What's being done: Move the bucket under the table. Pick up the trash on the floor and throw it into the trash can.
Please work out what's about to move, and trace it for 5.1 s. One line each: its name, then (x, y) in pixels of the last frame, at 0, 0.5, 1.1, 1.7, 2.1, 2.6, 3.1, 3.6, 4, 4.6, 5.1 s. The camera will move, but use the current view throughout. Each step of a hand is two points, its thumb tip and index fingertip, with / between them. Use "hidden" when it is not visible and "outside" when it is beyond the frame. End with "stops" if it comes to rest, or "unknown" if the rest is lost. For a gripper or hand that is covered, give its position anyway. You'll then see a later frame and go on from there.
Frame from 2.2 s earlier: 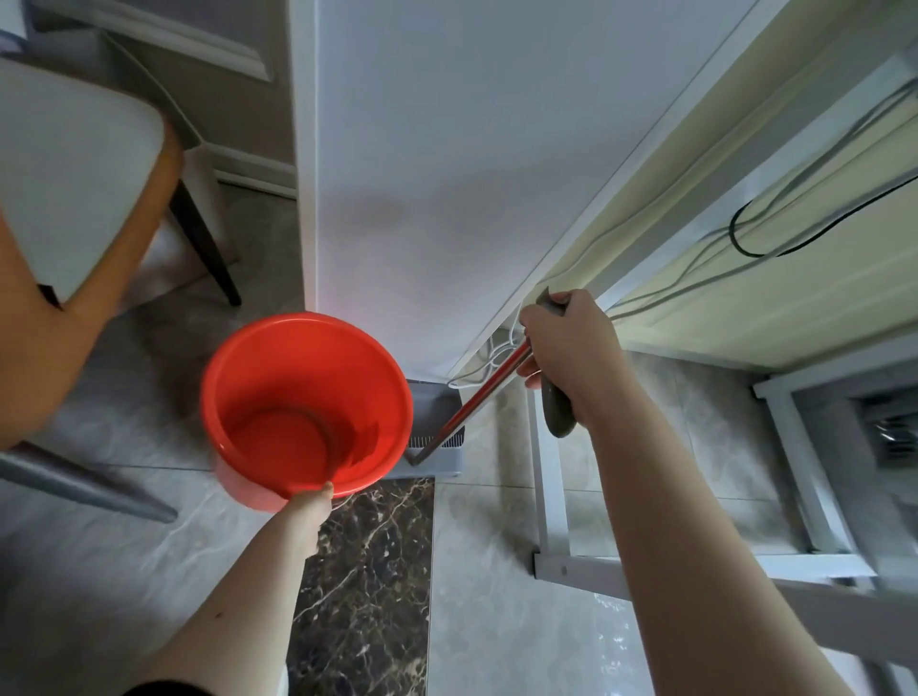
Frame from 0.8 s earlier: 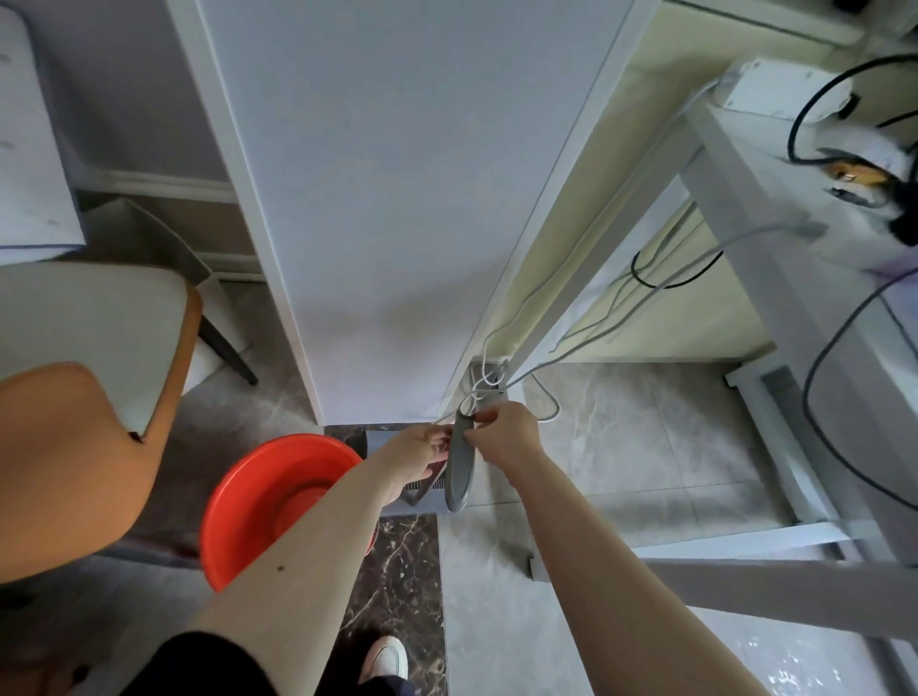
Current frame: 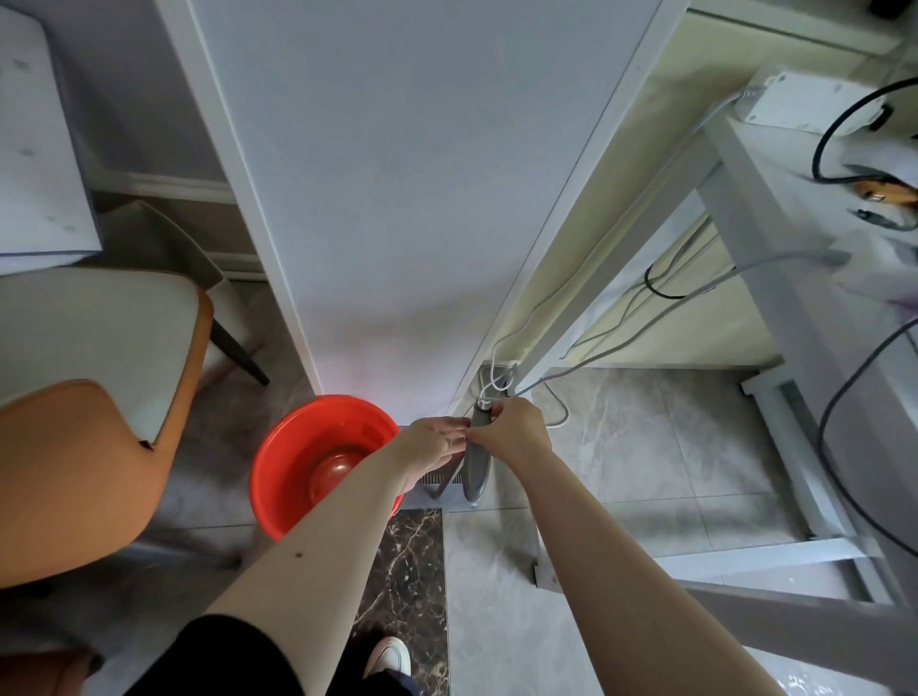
grey long-handled dustpan: (445, 479) (445, 472) (429, 473) (439, 455) (439, 455) (439, 455) (439, 455) hidden hidden hidden hidden
left hand: (439, 456)/(465, 428) (433, 449)/(456, 435) (372, 423)/(384, 414) (406, 453)/(417, 471) (555, 589)/(557, 624) outside outside unknown
right hand: (472, 428)/(484, 426) (481, 450)/(500, 421) (459, 450)/(479, 417) (503, 513)/(498, 498) outside outside unknown

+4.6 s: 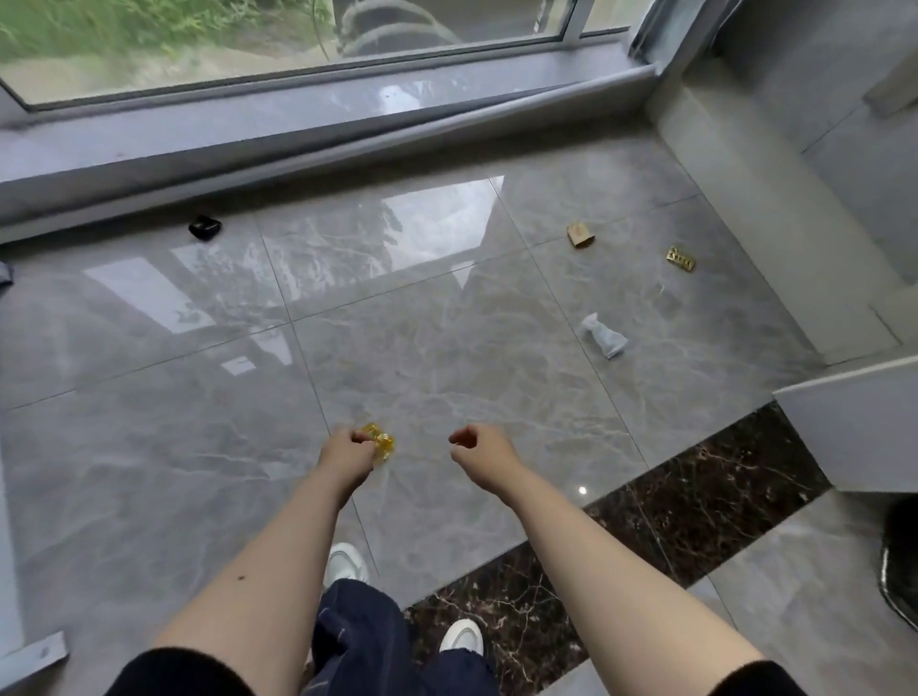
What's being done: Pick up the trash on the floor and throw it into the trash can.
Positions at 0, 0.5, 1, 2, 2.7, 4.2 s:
yellow snack wrapper: (379, 442) (379, 442) (368, 438) (407, 410) (553, 366) (612, 343)
left hand: (365, 449)/(374, 443) (352, 423)/(355, 420) (360, 439)/(360, 434) (396, 401)/(385, 401) (542, 342)/(535, 338) (606, 317)/(588, 308)
right hand: (458, 448)/(451, 440) (398, 413)/(400, 407) (383, 434)/(381, 430) (411, 402)/(411, 398) (567, 356)/(566, 354) (628, 330)/(624, 342)

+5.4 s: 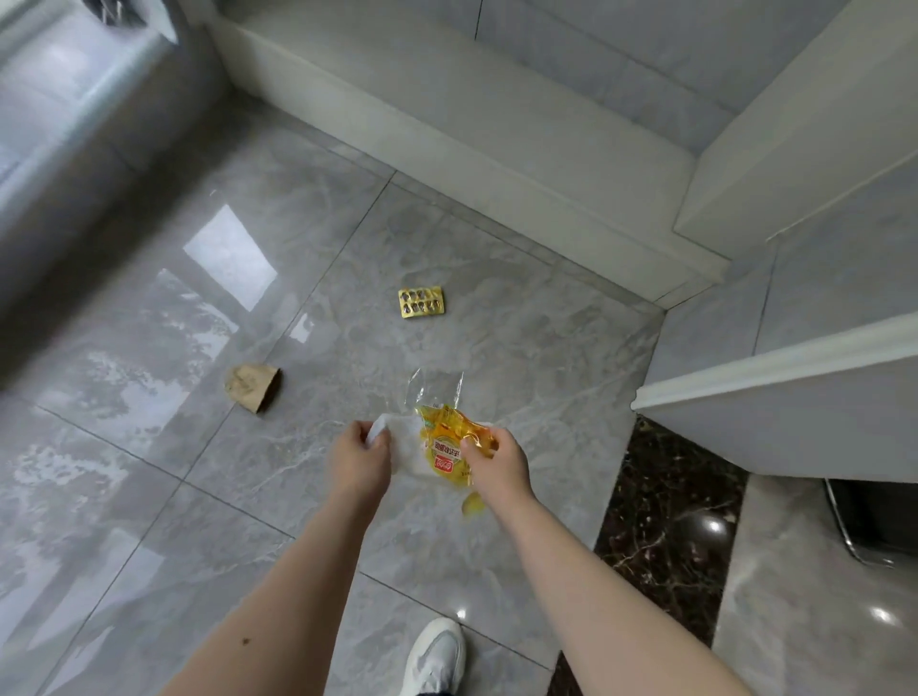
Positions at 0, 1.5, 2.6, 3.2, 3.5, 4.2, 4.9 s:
yellow snack wrapper: (450, 445) (442, 384) (452, 334) (439, 293) (430, 292) (378, 289) (214, 335)
white tissue: (406, 442) (415, 385) (426, 351) (417, 306) (411, 305) (361, 314) (218, 373)
clear plastic wrapper: (436, 392) (435, 413) hidden hidden hidden hidden hidden
gold pill blister pack: (422, 301) (422, 301) (422, 301) (422, 301) (411, 308) (378, 326) (253, 369)
left hand: (380, 429)/(385, 433) (422, 380)/(411, 377) (431, 337)/(427, 335) (409, 301)/(390, 300) (411, 301)/(399, 296) (355, 312)/(346, 305) (208, 376)/(210, 384)
right hand: (464, 441)/(472, 432) (443, 379)/(449, 382) (446, 339)/(451, 338) (438, 295)/(443, 297) (429, 296)/(441, 297) (380, 298)/(393, 287) (224, 349)/(232, 336)

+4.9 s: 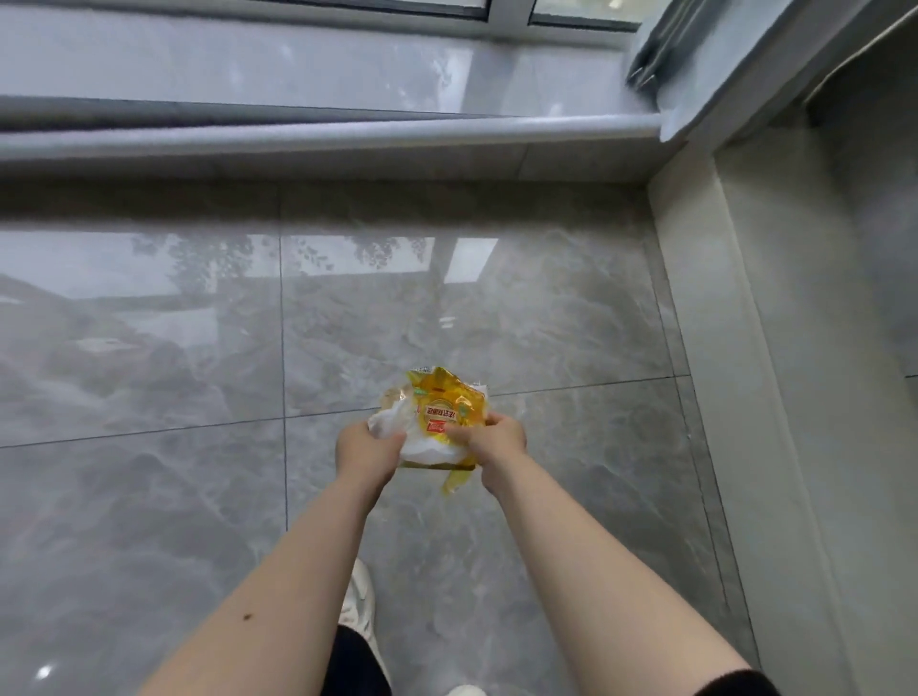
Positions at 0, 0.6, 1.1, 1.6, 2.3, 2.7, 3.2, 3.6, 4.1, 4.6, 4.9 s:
yellow snack wrapper: (445, 408) (428, 388) (412, 392) (396, 374) (128, 249) outside outside outside outside outside outside
white tissue: (407, 428) (397, 409) (400, 414) (380, 398) (122, 321) outside outside outside outside outside outside
gold pill blister pack: (435, 465) (418, 434) (422, 435) (404, 421) (179, 352) outside outside outside outside outside outside
left hand: (401, 433)/(393, 431) (383, 405)/(375, 412) (389, 406)/(380, 410) (375, 391)/(370, 386) (113, 324)/(113, 318) outside outside outside outside outside outside
right hand: (439, 432)/(453, 422) (419, 405)/(426, 397) (410, 415)/(426, 404) (401, 401)/(406, 388) (151, 303)/(126, 289) outside outside outside outside outside outside

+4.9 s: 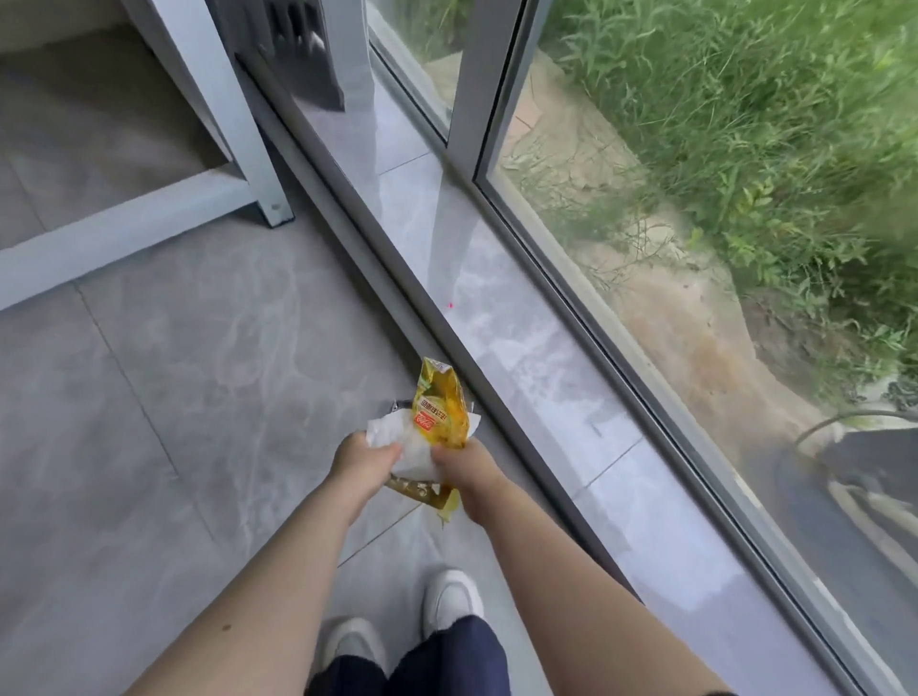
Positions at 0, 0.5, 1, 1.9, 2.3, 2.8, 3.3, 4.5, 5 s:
yellow snack wrapper: (438, 406) (435, 383) (426, 384) (196, 326) outside hidden hidden hidden hidden
white tissue: (403, 442) (407, 404) (398, 405) (181, 409) outside hidden hidden hidden hidden
gold pill blister pack: (419, 491) (414, 437) (410, 437) (246, 448) outside hidden hidden hidden hidden
left hand: (398, 441)/(394, 442) (408, 398)/(402, 404) (409, 399)/(406, 401) (183, 374)/(202, 384) outside unknown
right hand: (435, 452)/(425, 448) (427, 410)/(422, 408) (417, 408)/(412, 404) (212, 389)/(201, 388) outside unknown

